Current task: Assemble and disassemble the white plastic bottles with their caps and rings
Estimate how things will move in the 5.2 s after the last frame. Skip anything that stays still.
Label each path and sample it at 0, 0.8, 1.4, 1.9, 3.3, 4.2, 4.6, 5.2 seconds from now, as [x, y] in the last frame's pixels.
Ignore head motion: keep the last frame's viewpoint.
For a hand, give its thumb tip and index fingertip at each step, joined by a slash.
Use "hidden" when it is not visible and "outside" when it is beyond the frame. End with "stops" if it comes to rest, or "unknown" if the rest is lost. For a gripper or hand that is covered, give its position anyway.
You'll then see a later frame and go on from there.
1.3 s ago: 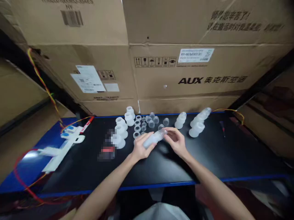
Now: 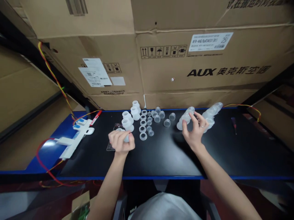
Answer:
white plastic bottle: [122, 137] [145, 142] [165, 141] [165, 141] [165, 141] [165, 141] [165, 141] [168, 145]
white screw ring: [143, 136] [158, 132] [166, 126] [161, 128] [160, 127] [161, 125] [161, 127] [169, 128]
clear silicone nipple: [151, 133] [151, 133] [153, 131] [155, 130] [159, 125] [161, 124] [161, 126] [170, 126]
left hand: [129, 132]/[129, 131] [153, 142]/[147, 135] [158, 135]/[160, 129] [153, 127]/[153, 128] [159, 133]/[155, 123] [164, 135]/[163, 127] [160, 141]/[166, 126] [172, 157]/[170, 137]
right hand: [184, 121]/[188, 114] [159, 137]/[158, 135] [164, 130]/[163, 124] [161, 130]/[161, 124] [161, 131]/[161, 123] [163, 129]/[162, 121] [162, 131]/[160, 123] [170, 132]/[169, 125]

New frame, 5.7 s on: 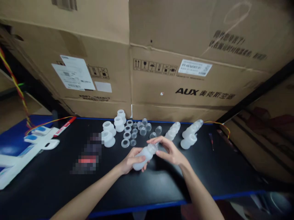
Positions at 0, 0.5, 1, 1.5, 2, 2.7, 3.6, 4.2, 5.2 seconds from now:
white plastic bottle: [143, 158] [142, 151] [147, 157] [152, 162] [156, 166] [179, 148] stops
white plastic bottle: [108, 139] [108, 139] [108, 139] [108, 139] [108, 139] [108, 139] [108, 139] [108, 139] [136, 145]
white screw ring: [152, 149] [150, 141] [155, 152] [160, 157] [165, 163] [183, 144] stops
white screw ring: [125, 143] [125, 143] [125, 143] [125, 143] [125, 143] hidden [138, 141] [140, 146] [147, 138]
clear silicone nipple: [156, 146] [154, 137] hidden hidden hidden hidden hidden hidden hidden
clear silicone nipple: [133, 142] [133, 142] [133, 142] [133, 142] [133, 142] [133, 142] [146, 140] [142, 146] [147, 136]
left hand: [148, 158]/[150, 159] [143, 148]/[150, 149] [152, 159]/[153, 146] [158, 165]/[158, 151] [159, 170]/[160, 154] [132, 144]/[131, 144] [139, 144]/[139, 134] [144, 149]/[142, 140] [141, 146]/[135, 133]
right hand: [159, 154]/[155, 145] [161, 145]/[163, 147] [152, 144]/[161, 151] [160, 156]/[157, 149] [159, 160]/[159, 157] [174, 151]/[184, 142] [145, 142]/[147, 132] [143, 155]/[144, 129] [146, 143]/[146, 132]

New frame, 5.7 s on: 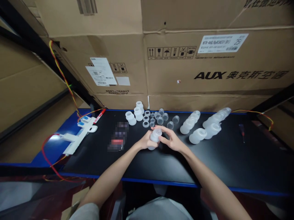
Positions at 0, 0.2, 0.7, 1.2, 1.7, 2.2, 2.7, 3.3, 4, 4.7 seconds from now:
white plastic bottle: [153, 141] [155, 136] [152, 136] [151, 134] [155, 134] [159, 138] [171, 138] [153, 128] [157, 143] [156, 148]
white screw ring: [157, 133] [158, 133] [155, 135] [155, 132] [157, 132] [162, 139] [176, 139] [159, 125] [163, 138] [160, 143]
clear silicone nipple: [158, 131] [159, 131] [158, 135] [158, 131] [160, 132] [168, 135] [177, 139] [161, 123] hidden hidden
clear dome cap: [170, 125] [170, 125] [170, 125] [170, 125] [170, 125] [170, 125] [170, 125] [169, 130] [169, 136] [167, 141]
left hand: [158, 145]/[157, 143] [158, 143]/[157, 138] [153, 141]/[152, 136] [156, 137]/[152, 134] [155, 136]/[153, 133] [157, 135]/[161, 132] [168, 151]/[168, 132] [157, 133]/[156, 124] [158, 145]/[162, 144] [155, 146]/[166, 147]
right hand: [158, 137]/[154, 128] [155, 136]/[158, 129] [160, 135]/[153, 131] [155, 138]/[162, 137] [157, 135]/[161, 133] [161, 132]/[167, 143] [174, 141]/[178, 133] [170, 133]/[169, 126] [168, 142]/[170, 132] [165, 149]/[160, 139]

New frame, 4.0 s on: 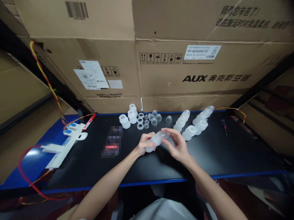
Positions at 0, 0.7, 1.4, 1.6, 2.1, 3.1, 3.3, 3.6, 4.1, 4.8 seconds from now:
white plastic bottle: [189, 133] [189, 133] [189, 133] [189, 133] [189, 133] [171, 139] [168, 137] [181, 136] [188, 133] [188, 133]
white plastic bottle: [154, 142] [153, 148] [197, 148] [204, 144] [210, 134] stops
white plastic bottle: [124, 121] [124, 121] [124, 121] [124, 121] [124, 121] [124, 121] [124, 121] [126, 121] [129, 121] [156, 142]
white screw ring: [192, 130] [192, 130] [192, 130] [192, 130] [192, 130] [164, 135] [163, 133] [184, 133] [191, 130] [191, 130]
white screw ring: [159, 137] [158, 142] [201, 145] [209, 141] [215, 131] stops
clear dome cap: [164, 134] [163, 139] [204, 143] [213, 140] [218, 129] stops
clear dome cap: [154, 122] [154, 122] [154, 122] [154, 122] [160, 130] [159, 133] [159, 130] [186, 131] [193, 128] [193, 128]
left hand: [155, 144]/[158, 143] [152, 146]/[162, 146] [161, 132]/[158, 120] [158, 128]/[157, 120] [159, 133]/[159, 126] [161, 136]/[161, 130] [161, 136]/[161, 124] [137, 121]/[131, 113] [134, 121]/[129, 113] [144, 126]/[146, 122]
right hand: [164, 141]/[165, 131] [163, 146]/[157, 138] [193, 148]/[208, 139] [203, 141]/[218, 135] [191, 137]/[202, 130] [166, 143]/[168, 133] [166, 141]/[167, 134] [176, 140]/[181, 135] [178, 148]/[179, 147] [152, 124]/[151, 125]

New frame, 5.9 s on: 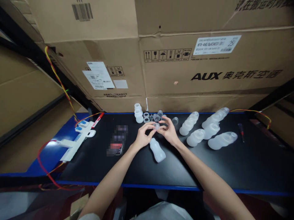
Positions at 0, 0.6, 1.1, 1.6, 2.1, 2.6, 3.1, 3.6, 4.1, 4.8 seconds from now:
white plastic bottle: [158, 150] [158, 150] [158, 150] [158, 150] [158, 150] [158, 150] [155, 166] [154, 132] [159, 140] [159, 138]
white screw ring: [157, 126] [155, 129] [158, 129] [157, 130] [156, 127] [157, 128] [164, 127] [159, 127] [159, 130] [163, 134]
clear silicone nipple: [158, 126] [156, 129] [159, 127] [157, 129] [155, 126] [157, 126] [163, 125] [161, 126] [161, 128] [165, 133]
left hand: [156, 130]/[156, 129] [156, 133]/[156, 126] [158, 135]/[158, 126] [158, 134]/[158, 125] [156, 131]/[154, 123] [154, 129]/[156, 129] [162, 166]/[155, 156] [159, 132]/[159, 127] [157, 135]/[160, 131] [164, 143]/[158, 125]
right hand: [156, 129]/[162, 117] [158, 131]/[165, 112] [162, 127]/[167, 112] [159, 128]/[164, 115] [157, 129]/[155, 123] [157, 132]/[155, 126] [161, 127]/[161, 121] [159, 130]/[160, 124] [156, 133]/[160, 130] [157, 133]/[163, 134]

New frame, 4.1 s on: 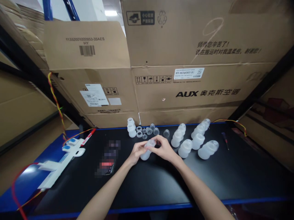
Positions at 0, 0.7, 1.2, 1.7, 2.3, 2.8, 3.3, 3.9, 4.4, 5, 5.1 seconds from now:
white plastic bottle: [147, 152] [147, 149] [158, 141] [147, 147] [143, 142] [141, 141] [141, 143] [138, 147] [137, 148] [152, 148] [152, 148]
white screw ring: [151, 144] [155, 147] [162, 138] [150, 144] [145, 141] [146, 139] [150, 142] [148, 141] [145, 140] [156, 142] [155, 142]
clear silicone nipple: [153, 142] [157, 147] [163, 137] [150, 142] [145, 139] [148, 137] hidden hidden hidden hidden hidden
clear dome cap: [166, 133] [166, 133] [166, 133] [166, 133] [166, 133] [160, 136] [153, 140] [150, 137] [145, 136] [156, 140] [155, 140]
clear dome cap: [156, 131] [156, 131] [156, 131] [156, 131] [156, 131] [156, 131] [156, 131] [156, 138] [157, 144] [206, 132] [204, 133]
left hand: [149, 149]/[152, 144] [156, 157]/[150, 138] [148, 147]/[150, 138] [147, 147]/[149, 137] [147, 147]/[146, 136] [146, 145]/[144, 135] [147, 149]/[148, 140] [147, 147]/[149, 145] [147, 147]/[146, 141] [156, 153]/[154, 144] [156, 153]/[154, 144]
right hand: [148, 147]/[152, 143] [149, 147]/[155, 147] [159, 138]/[161, 130] [147, 149]/[149, 135] [156, 137]/[155, 131] [159, 139]/[156, 131] [153, 142]/[152, 136] [155, 132]/[151, 128] [157, 145]/[156, 139] [202, 136]/[204, 132] [202, 136]/[202, 132]

